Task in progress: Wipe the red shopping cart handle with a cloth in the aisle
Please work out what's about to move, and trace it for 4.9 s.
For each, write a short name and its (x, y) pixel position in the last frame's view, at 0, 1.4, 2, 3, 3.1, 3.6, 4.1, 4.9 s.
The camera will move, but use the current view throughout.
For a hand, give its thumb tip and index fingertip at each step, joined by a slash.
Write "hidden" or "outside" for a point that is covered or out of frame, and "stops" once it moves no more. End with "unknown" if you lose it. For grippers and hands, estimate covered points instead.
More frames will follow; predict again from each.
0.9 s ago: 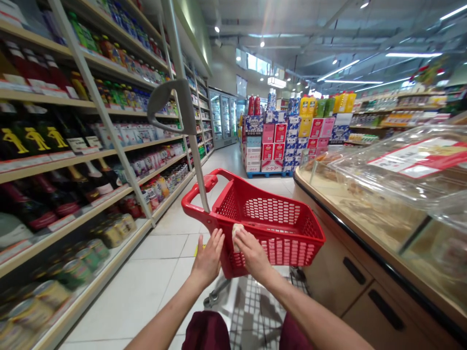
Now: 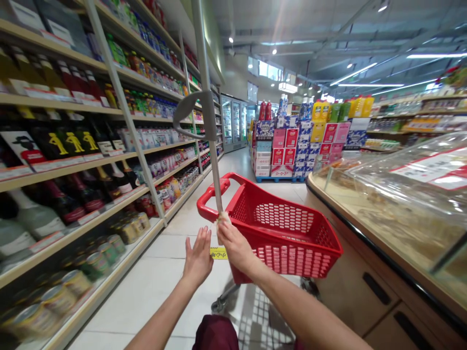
red shopping cart: (274, 233) (273, 231) (274, 234) (269, 227) (270, 226) (272, 223) (273, 219) (265, 218)
small off-white cloth: (223, 222) (304, 237) (316, 241) (258, 239) (251, 231) (259, 233) (267, 232) (280, 205)
left hand: (207, 255)/(210, 232) (239, 237)/(241, 218) (238, 244)/(241, 222) (223, 235)/(224, 218) (225, 236)/(226, 218) (234, 238)/(235, 219) (242, 240)/(247, 220) (262, 244)/(267, 222)
right hand: (222, 245)/(216, 239) (307, 247)/(297, 233) (324, 253)/(314, 238) (256, 255)/(247, 244) (253, 253)/(245, 242) (258, 257)/(250, 248) (268, 245)/(260, 233) (281, 217)/(268, 213)

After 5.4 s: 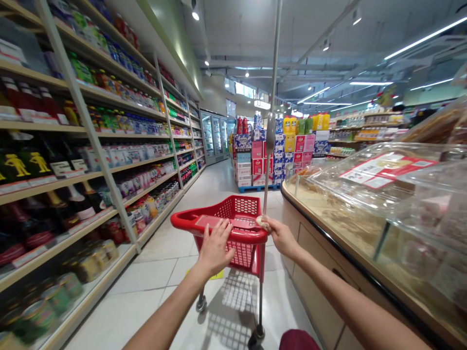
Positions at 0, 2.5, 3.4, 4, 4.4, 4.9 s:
red shopping cart: (232, 233) (215, 236) stops
small off-white cloth: (262, 223) (193, 233) (217, 222) (208, 224) (227, 226) (222, 226)
left hand: (233, 247)/(235, 226) (185, 235)/(189, 225) (215, 226)/(220, 218) (205, 226)/(210, 218) (230, 232)/(234, 227) (221, 234)/(226, 225)
right hand: (269, 228)/(257, 224) (247, 241)/(238, 229) (240, 235)/(235, 228) (246, 236)/(240, 225) (249, 236)/(247, 220) (248, 237)/(245, 222)

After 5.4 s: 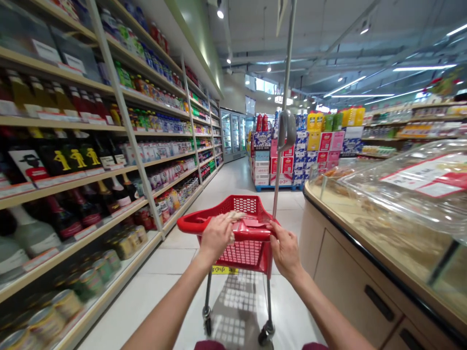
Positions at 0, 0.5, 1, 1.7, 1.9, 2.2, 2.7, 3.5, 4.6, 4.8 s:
red shopping cart: (236, 233) (237, 231) (240, 232) (245, 232) (250, 231) (253, 230) stops
small off-white cloth: (233, 219) (222, 218) (227, 218) (252, 216) (250, 219) (272, 227) (269, 225) (254, 217) (262, 221) (231, 213)
left hand: (231, 225)/(235, 219) (219, 223)/(222, 217) (229, 220)/(233, 215) (251, 226)/(256, 217) (247, 221)/(250, 214) (272, 230)/(277, 224) (270, 232)/(275, 224) (253, 222)/(256, 216) (257, 225)/(260, 219) (230, 214)/(234, 212)
right hand: (273, 235)/(269, 222) (270, 234)/(265, 225) (275, 234)/(270, 225) (276, 238)/(271, 226) (283, 237)/(278, 225) (285, 239)/(282, 223) (286, 240)/(283, 224) (283, 243)/(280, 227) (275, 227)/(272, 217) (278, 227)/(274, 218)

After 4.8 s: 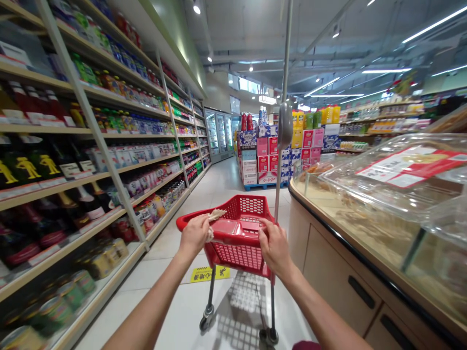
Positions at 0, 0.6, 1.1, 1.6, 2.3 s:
red shopping cart: (238, 233) (251, 236) (253, 236) (248, 237) (248, 239)
small off-white cloth: (213, 219) (232, 224) (240, 223) (239, 222) (252, 227)
left hand: (212, 220)/(216, 217) (233, 230)/(236, 225) (243, 227)/(245, 219) (241, 228)/(244, 219) (252, 231)/(258, 224)
right hand: (262, 230)/(258, 220) (282, 232)/(277, 227) (279, 234)/(273, 227) (275, 234)/(268, 229) (282, 235)/(271, 230)

